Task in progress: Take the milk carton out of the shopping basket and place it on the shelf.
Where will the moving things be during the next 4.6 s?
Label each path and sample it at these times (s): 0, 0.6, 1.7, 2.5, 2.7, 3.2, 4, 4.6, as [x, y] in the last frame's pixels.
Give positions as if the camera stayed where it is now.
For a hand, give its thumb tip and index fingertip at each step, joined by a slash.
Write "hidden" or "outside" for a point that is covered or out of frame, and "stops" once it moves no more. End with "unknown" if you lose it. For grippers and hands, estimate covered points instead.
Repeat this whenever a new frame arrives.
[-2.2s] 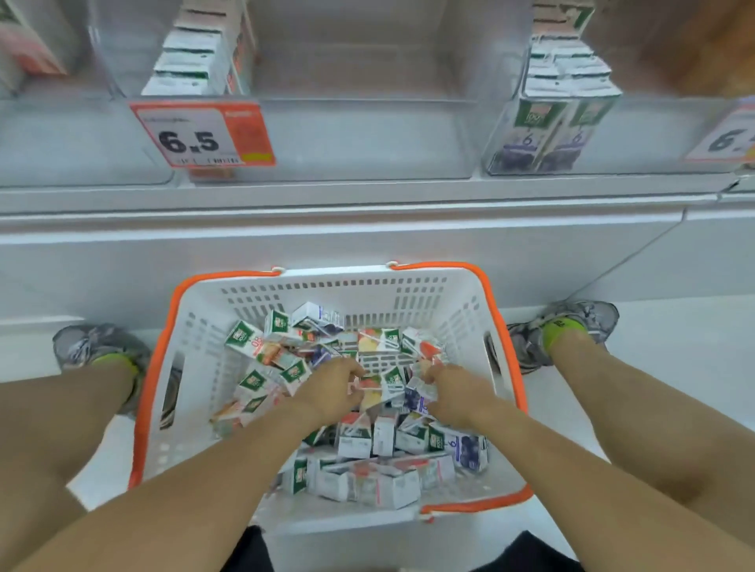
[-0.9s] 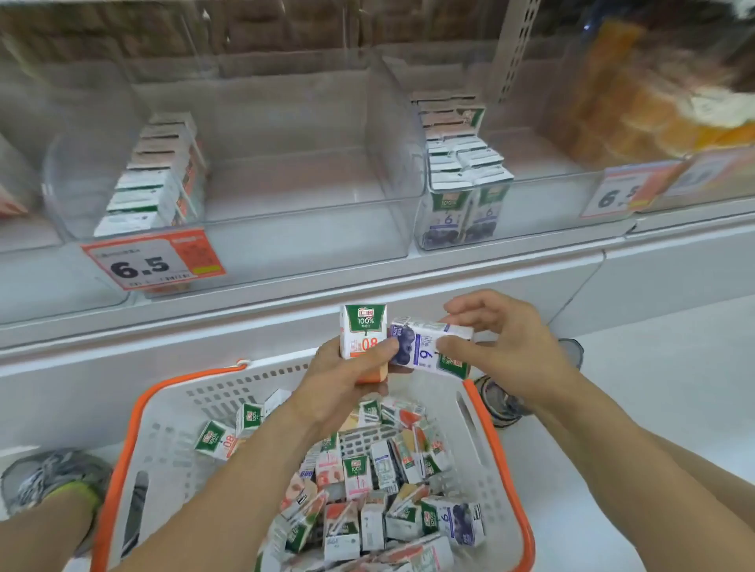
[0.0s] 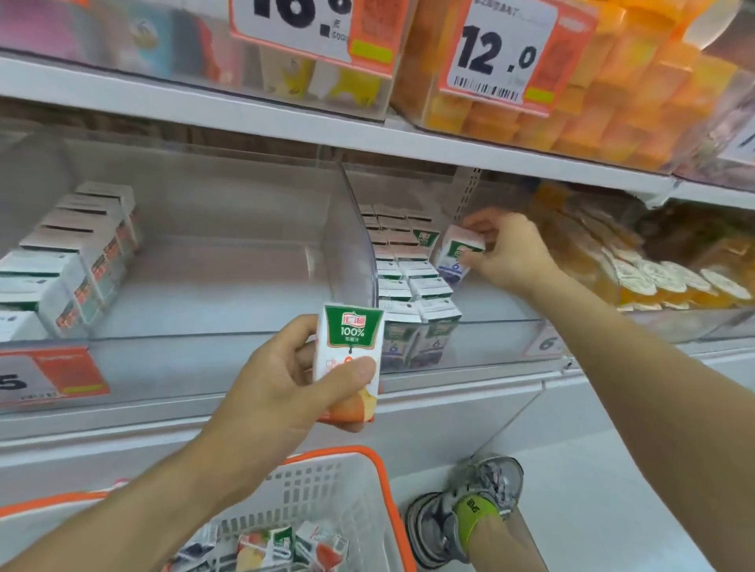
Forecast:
purple grape juice carton: [455, 254] [430, 247] stops
orange juice carton: [349, 363] [321, 343] [142, 215] [150, 222] stops
left hand: [369, 367]/[364, 333] [333, 345]/[337, 318] outside [62, 491]/[53, 495] outside outside outside outside
right hand: [462, 257]/[465, 226] [464, 233]/[448, 226] [151, 208]/[156, 186] [121, 509]/[119, 500] outside outside outside outside

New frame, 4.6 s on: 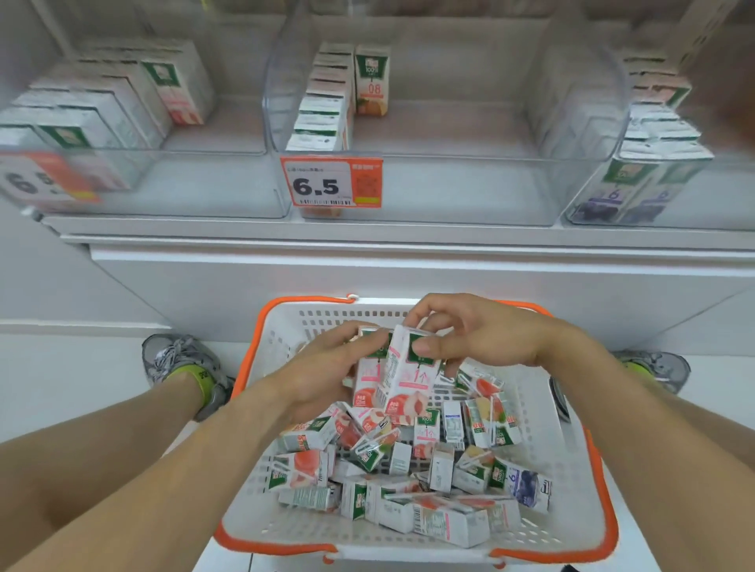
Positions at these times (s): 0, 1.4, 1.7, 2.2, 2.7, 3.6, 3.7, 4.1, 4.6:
pink peach juice carton: [370, 368] [38, 136] [51, 35] [140, 60] [139, 67] hidden hidden hidden hidden
pink peach juice carton: [409, 375] [79, 160] [75, 66] [151, 108] [153, 114] [155, 122] stops
left hand: [387, 333]/[393, 340] [51, 171]/[38, 71] [31, 109]/[31, 88] [138, 167]/[106, 151] [133, 166]/[103, 150] [322, 427]/[323, 410] [315, 433]/[319, 411] [311, 441]/[321, 407] [316, 444]/[323, 411]
right hand: [410, 347]/[408, 333] [72, 171]/[50, 71] [97, 90]/outside [146, 110]/[133, 44] [133, 115]/[147, 56] [398, 407]/[394, 415] [390, 414]/[393, 421] [367, 421]/[378, 417] [366, 421]/[378, 427]

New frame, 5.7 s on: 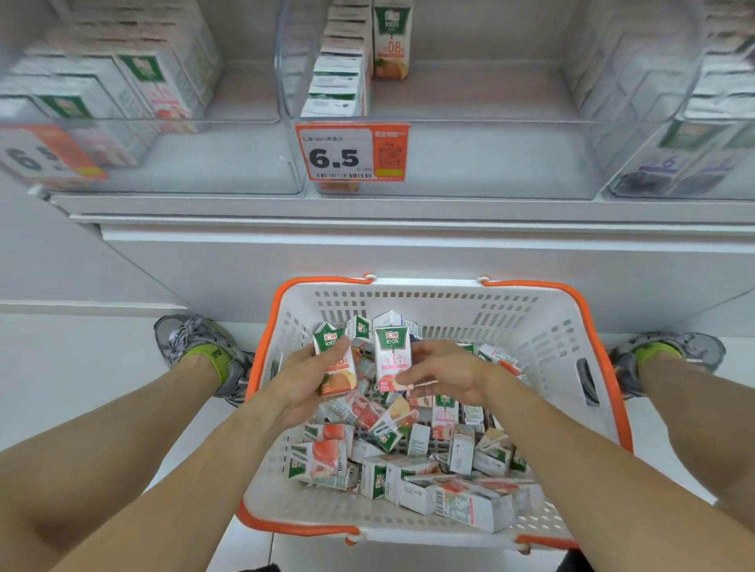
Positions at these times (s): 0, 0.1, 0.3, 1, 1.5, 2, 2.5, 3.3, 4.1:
orange juice carton: [335, 362] [342, 347] [357, 324] [48, 167] [55, 184] [66, 171] [292, 85] [392, 53] [389, 48]
pink peach juice carton: [393, 357] [400, 339] [403, 315] [187, 77] [89, 99] [124, 93] [157, 87] stops
left hand: [348, 342]/[353, 349] [361, 334]/[361, 333] [403, 326]/[392, 306] [22, 104]/[58, 124] [41, 159]/[18, 149] [60, 157]/[44, 126] [221, 33]/[237, 27] [338, 127]/[303, 44] [395, 300]/[397, 305]
right hand: [398, 384]/[392, 364] [403, 367]/[399, 344] [413, 346]/[407, 317] [155, 79]/[140, 1] [49, 107]/[41, 68] [91, 80]/[39, 72] [311, 93]/[290, 8] [393, 57]/[402, 8] [434, 308]/[438, 313]

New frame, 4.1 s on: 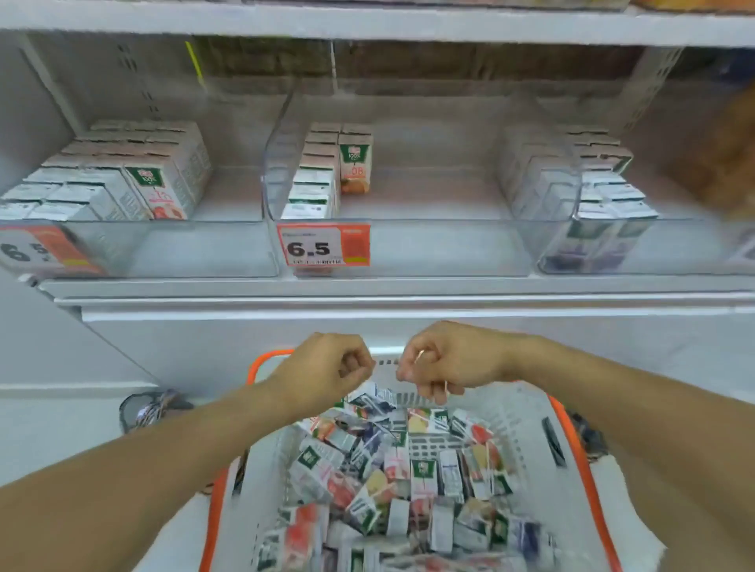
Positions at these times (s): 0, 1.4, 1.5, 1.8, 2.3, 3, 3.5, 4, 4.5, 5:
pink peach juice carton: hidden [353, 427] [354, 410] [332, 388] [288, 264] [275, 272] [253, 257] [151, 170] [157, 190] [152, 205]
orange juice carton: hidden [402, 429] [405, 413] [399, 377] [383, 191] [357, 174] [353, 164] stops
left hand: [365, 369]/[367, 374] [362, 438]/[342, 406] [361, 420]/[347, 392] [331, 390]/[348, 333] [282, 212]/[308, 230] [247, 216]/[279, 222] [217, 198]/[250, 205] [76, 193]/[63, 162] [122, 235]/[103, 220] [96, 226]/[70, 218]
right hand: [400, 375]/[404, 380] [399, 411]/[412, 419] [404, 397]/[412, 402] [398, 357]/[409, 353] [402, 183]/[406, 165] [355, 168]/[371, 148] [245, 219]/[247, 199] [147, 177]/[121, 128] [150, 188]/[147, 162] [114, 175]/[109, 160]

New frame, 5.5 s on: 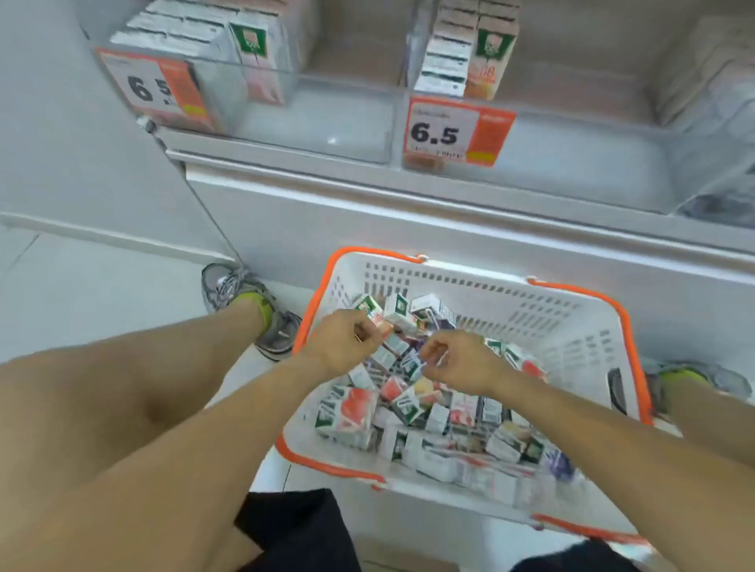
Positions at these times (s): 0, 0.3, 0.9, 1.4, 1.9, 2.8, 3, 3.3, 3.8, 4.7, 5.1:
pink peach juice carton: [355, 413] [367, 400] [378, 396] [401, 401] [392, 382] [420, 149] [437, 114] [412, 113] [451, 133] [244, 42] [246, 75]
orange juice carton: hidden hidden [439, 455] [459, 434] [455, 381] [589, 13] [505, 41] [487, 74] stops
left hand: [377, 337]/[372, 344] [361, 412]/[365, 392] [383, 409]/[367, 402] [404, 382]/[394, 391] [418, 373]/[401, 368] [440, 135]/[430, 123] [445, 103]/[437, 92] [424, 100]/[414, 91] [457, 168]/[473, 93] [217, 91]/[180, 51] [217, 89]/[184, 47]
right hand: [425, 371]/[424, 364] [423, 445]/[425, 429] [439, 460]/[428, 437] [442, 420]/[436, 406] [459, 372]/[463, 354] [605, 7]/outside [511, 42]/[527, 5] [492, 65]/[507, 44] [469, 81]/[457, 117] [230, 28]/outside [237, 13]/[246, 16]

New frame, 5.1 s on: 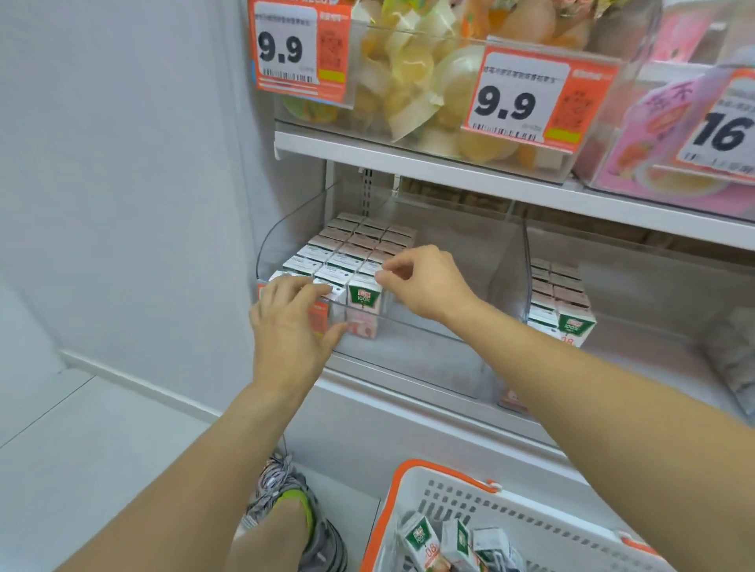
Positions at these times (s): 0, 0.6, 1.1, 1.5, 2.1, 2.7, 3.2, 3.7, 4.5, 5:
pink peach juice carton: outside outside outside outside outside outside outside [511, 541] [447, 248] [431, 231]
pink peach juice carton: hidden outside outside outside outside outside outside [563, 562] [431, 307] [419, 250]
left hand: [346, 325]/[331, 295] outside outside outside outside [635, 546]/[597, 530] [539, 474]/[560, 534] [568, 528]/[523, 494] [425, 254]/[411, 231] [392, 329]/[388, 316]
right hand: [377, 278]/[380, 277] outside outside outside outside outside/[669, 571] outside/[558, 512] [568, 561]/[534, 477] [424, 316]/[432, 244] [419, 254]/[428, 218]

